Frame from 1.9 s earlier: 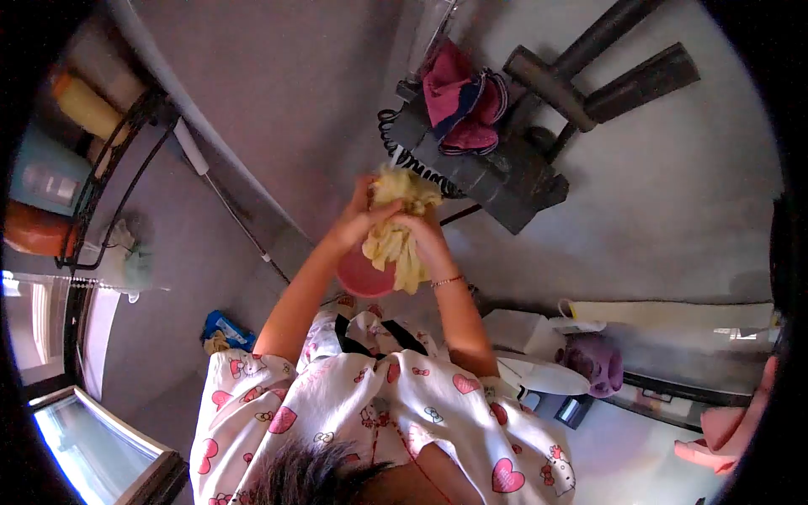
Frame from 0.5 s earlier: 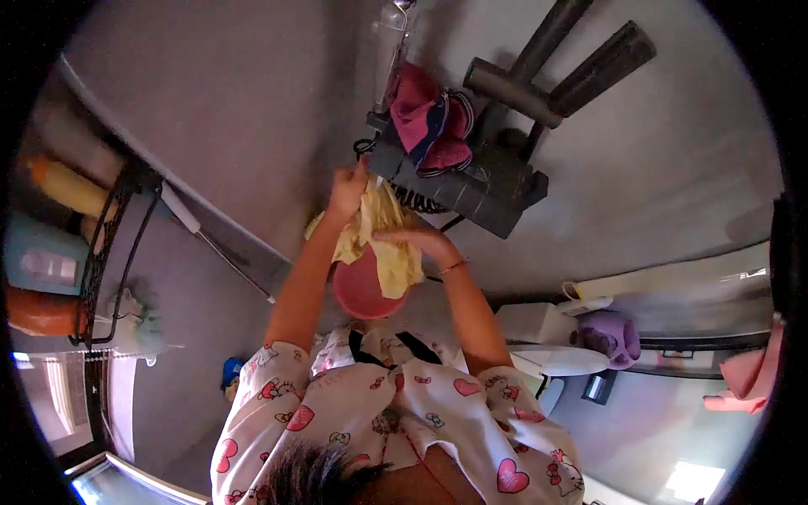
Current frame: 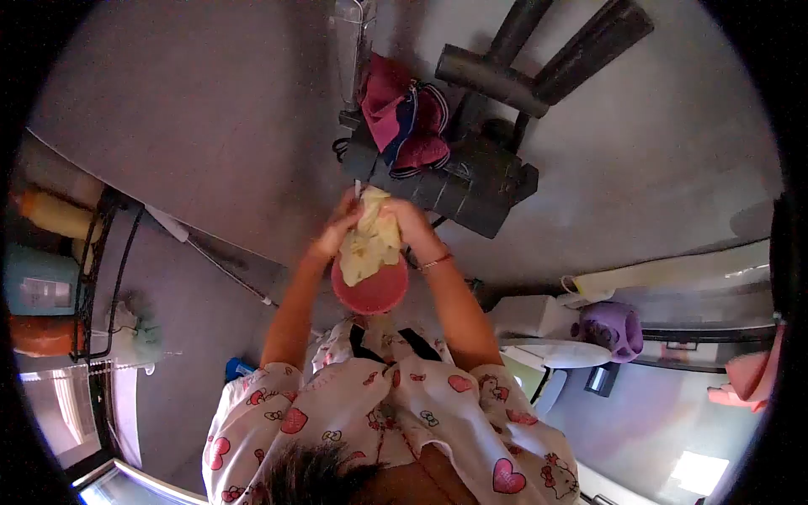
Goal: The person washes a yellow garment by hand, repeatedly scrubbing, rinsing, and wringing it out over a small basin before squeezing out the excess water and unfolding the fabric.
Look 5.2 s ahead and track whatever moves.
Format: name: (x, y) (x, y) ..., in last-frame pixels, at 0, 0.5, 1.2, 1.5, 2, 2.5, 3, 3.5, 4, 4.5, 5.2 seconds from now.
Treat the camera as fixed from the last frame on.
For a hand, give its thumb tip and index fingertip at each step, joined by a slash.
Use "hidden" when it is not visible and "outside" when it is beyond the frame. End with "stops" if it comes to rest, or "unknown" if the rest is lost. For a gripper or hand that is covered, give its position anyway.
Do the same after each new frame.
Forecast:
yellow garment: (370, 236) (376, 228) (366, 231) (368, 229) (361, 233) (354, 231) (363, 235) (346, 214) (346, 210) (349, 222) (362, 227)
left hand: (362, 211)/(360, 194) (363, 208)/(357, 190) (372, 239)/(362, 197) (377, 229)/(358, 188) (366, 217)/(360, 202) (377, 221)/(366, 200) (375, 205)/(368, 190) (367, 207)/(363, 193) (340, 191)/(347, 194) (310, 228)/(334, 220) (370, 220)/(353, 185)
right hand: (385, 205)/(374, 207) (373, 208)/(360, 205) (375, 199)/(363, 198) (373, 192)/(366, 194) (366, 186)/(359, 188) (340, 197)/(342, 188) (342, 187)/(354, 202) (356, 228)/(362, 203) (345, 213)/(351, 204) (357, 219)/(355, 210) (367, 204)/(357, 197)

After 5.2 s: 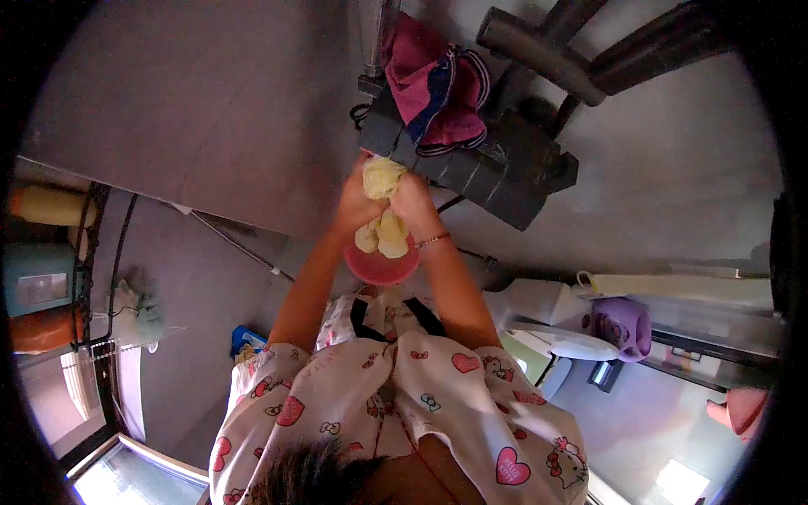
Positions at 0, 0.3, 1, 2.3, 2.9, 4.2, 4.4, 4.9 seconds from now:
yellow garment: (383, 202) (359, 193) (366, 194) (387, 184) (371, 194) (374, 198) (383, 208) (390, 213)
left hand: (393, 196)/(374, 156) (365, 180)/(366, 171) (351, 152)/(353, 149) (361, 192)/(361, 174) (358, 221)/(376, 209) (369, 236)/(357, 206) (358, 247)/(366, 188) (388, 226)/(391, 211)
right hand: (389, 177)/(378, 168) (376, 199)/(381, 179) (362, 215)/(366, 190) (398, 196)/(389, 191) (378, 196)/(382, 168) (375, 181)/(379, 165) (401, 183)/(394, 171) (398, 193)/(391, 174)

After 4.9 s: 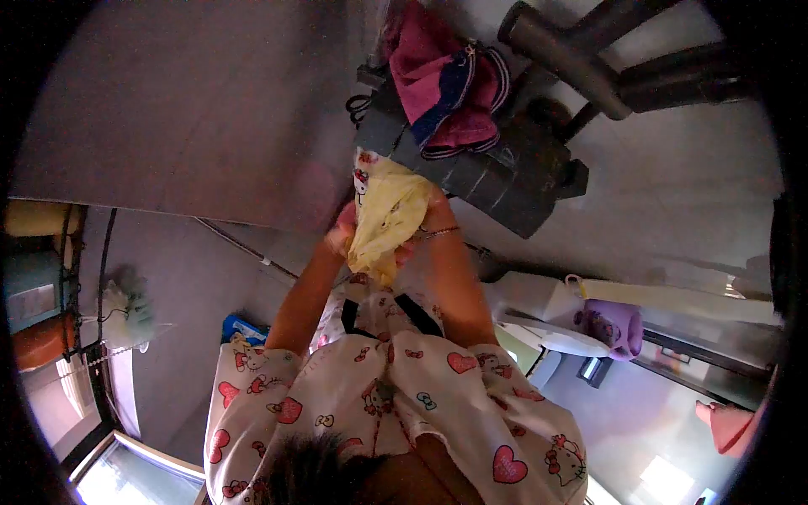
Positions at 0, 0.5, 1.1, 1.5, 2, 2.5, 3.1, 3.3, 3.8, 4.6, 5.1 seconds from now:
yellow garment: (385, 210) (374, 215) (377, 209) (381, 191) (387, 189) (372, 184) (362, 211) (379, 231) (367, 212) (367, 191) (374, 175)
left hand: (384, 224)/(386, 206) (364, 233)/(367, 197) (361, 217)/(368, 195) (372, 198)/(379, 172) (373, 187)/(393, 170) (350, 193)/(364, 165) (368, 229)/(373, 164) (382, 250)/(388, 202) (369, 225)/(362, 195) (365, 203)/(360, 177) (367, 186)/(363, 153)
right hand: (395, 190)/(387, 169) (393, 229)/(384, 172) (382, 226)/(382, 184) (380, 213)/(370, 185) (387, 210)/(374, 192) (382, 208)/(374, 177) (389, 209)/(377, 206) (384, 203)/(367, 194) (381, 204)/(374, 181) (365, 206)/(369, 178) (376, 191)/(372, 175)

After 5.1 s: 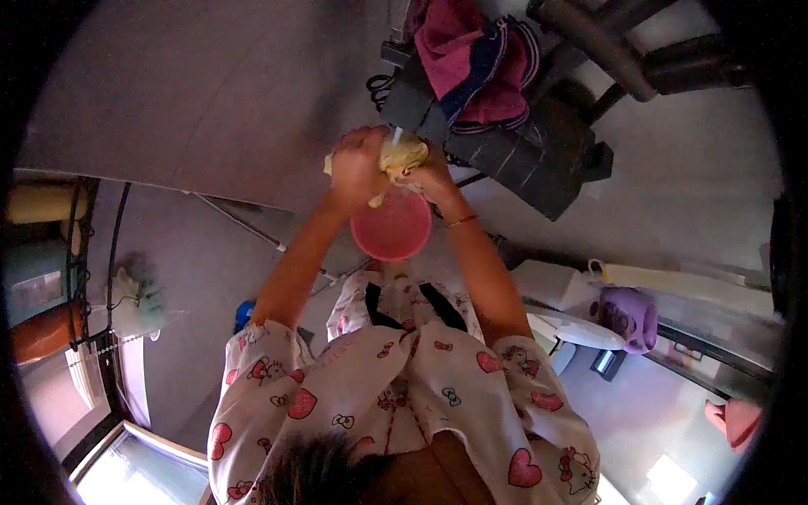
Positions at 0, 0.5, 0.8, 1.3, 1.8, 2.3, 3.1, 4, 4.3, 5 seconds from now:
yellow garment: (395, 157) (388, 175) (403, 168) (401, 181) (395, 162) (398, 185) (381, 217) (367, 158) (382, 169) (381, 169)
left hand: (388, 167)/(384, 133) (389, 199)/(376, 158) (398, 176)/(386, 149) (377, 184)/(379, 156) (369, 153)/(373, 129) (367, 192)/(366, 157) (382, 193)/(405, 181) (375, 171)/(358, 145) (378, 180)/(374, 142) (394, 187)/(371, 153)
right hand: (396, 173)/(392, 157) (395, 180)/(396, 153) (412, 171)/(403, 155) (405, 209)/(397, 188) (399, 186)/(380, 170) (412, 195)/(405, 165) (405, 178)/(381, 176) (378, 169)/(378, 132) (388, 188)/(396, 146) (394, 134)/(387, 136)

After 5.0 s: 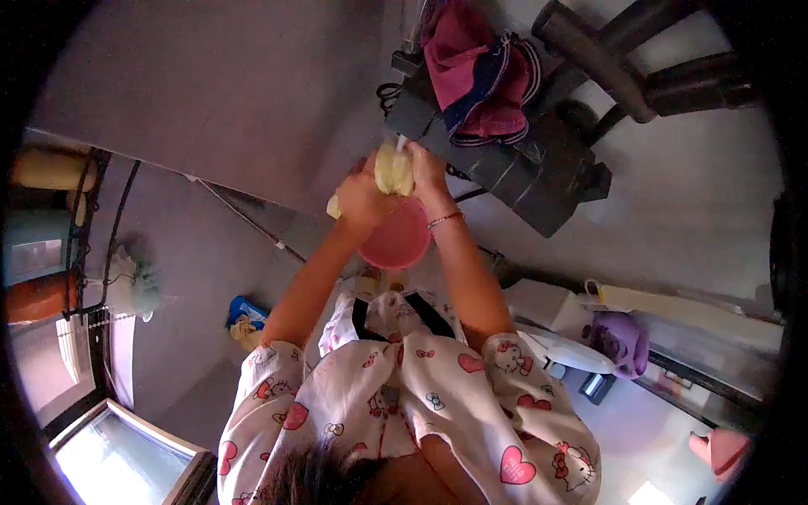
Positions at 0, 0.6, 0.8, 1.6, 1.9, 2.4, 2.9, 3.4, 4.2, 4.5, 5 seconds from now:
yellow garment: (390, 173) (389, 184) (383, 196) (396, 204) (385, 227) (407, 362) (416, 274) (402, 229) (420, 187) (411, 210) (404, 216)
left hand: (402, 192)/(383, 157) (331, 186)/(365, 180) (339, 189)/(364, 181) (355, 191)/(358, 187) (340, 178)/(354, 181) (314, 244)/(329, 239) (363, 220)/(377, 214) (361, 202)/(383, 191) (343, 211)/(346, 185) (372, 212)/(376, 193) (404, 213)/(403, 191)
right hand: (407, 140)/(399, 141) (446, 151)/(427, 145) (436, 176)/(413, 171) (438, 191)/(425, 175) (435, 249)/(419, 207) (530, 323)/(535, 269) (507, 294)/(501, 250) (452, 235)/(450, 212) (475, 179)/(470, 171) (447, 202)/(445, 186) (431, 204)/(437, 197)

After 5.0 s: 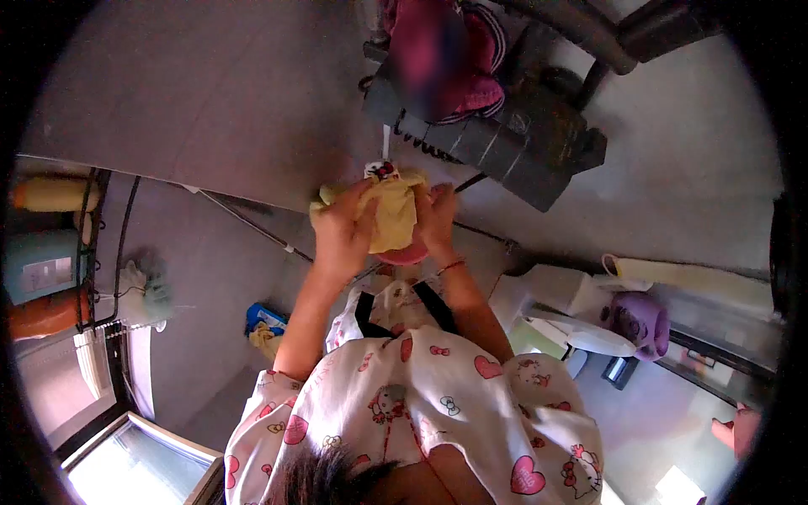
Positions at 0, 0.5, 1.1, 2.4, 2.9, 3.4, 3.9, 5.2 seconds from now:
yellow garment: (385, 208) (382, 202) (388, 178) (388, 189) (380, 183) (381, 188) (402, 204) (430, 223)
left hand: (373, 205)/(371, 183) (430, 286)/(454, 272) (378, 189)/(371, 171) (348, 154)/(357, 148) (404, 197)/(381, 167) (357, 162)/(364, 159) (406, 201)/(396, 169) (423, 294)/(448, 264)
right hand: (417, 194)/(424, 186) (399, 202)/(388, 178) (374, 187)/(380, 160) (423, 182)/(407, 172) (406, 172)/(386, 165) (412, 180)/(404, 166) (427, 188)/(407, 176) (452, 201)/(425, 189)

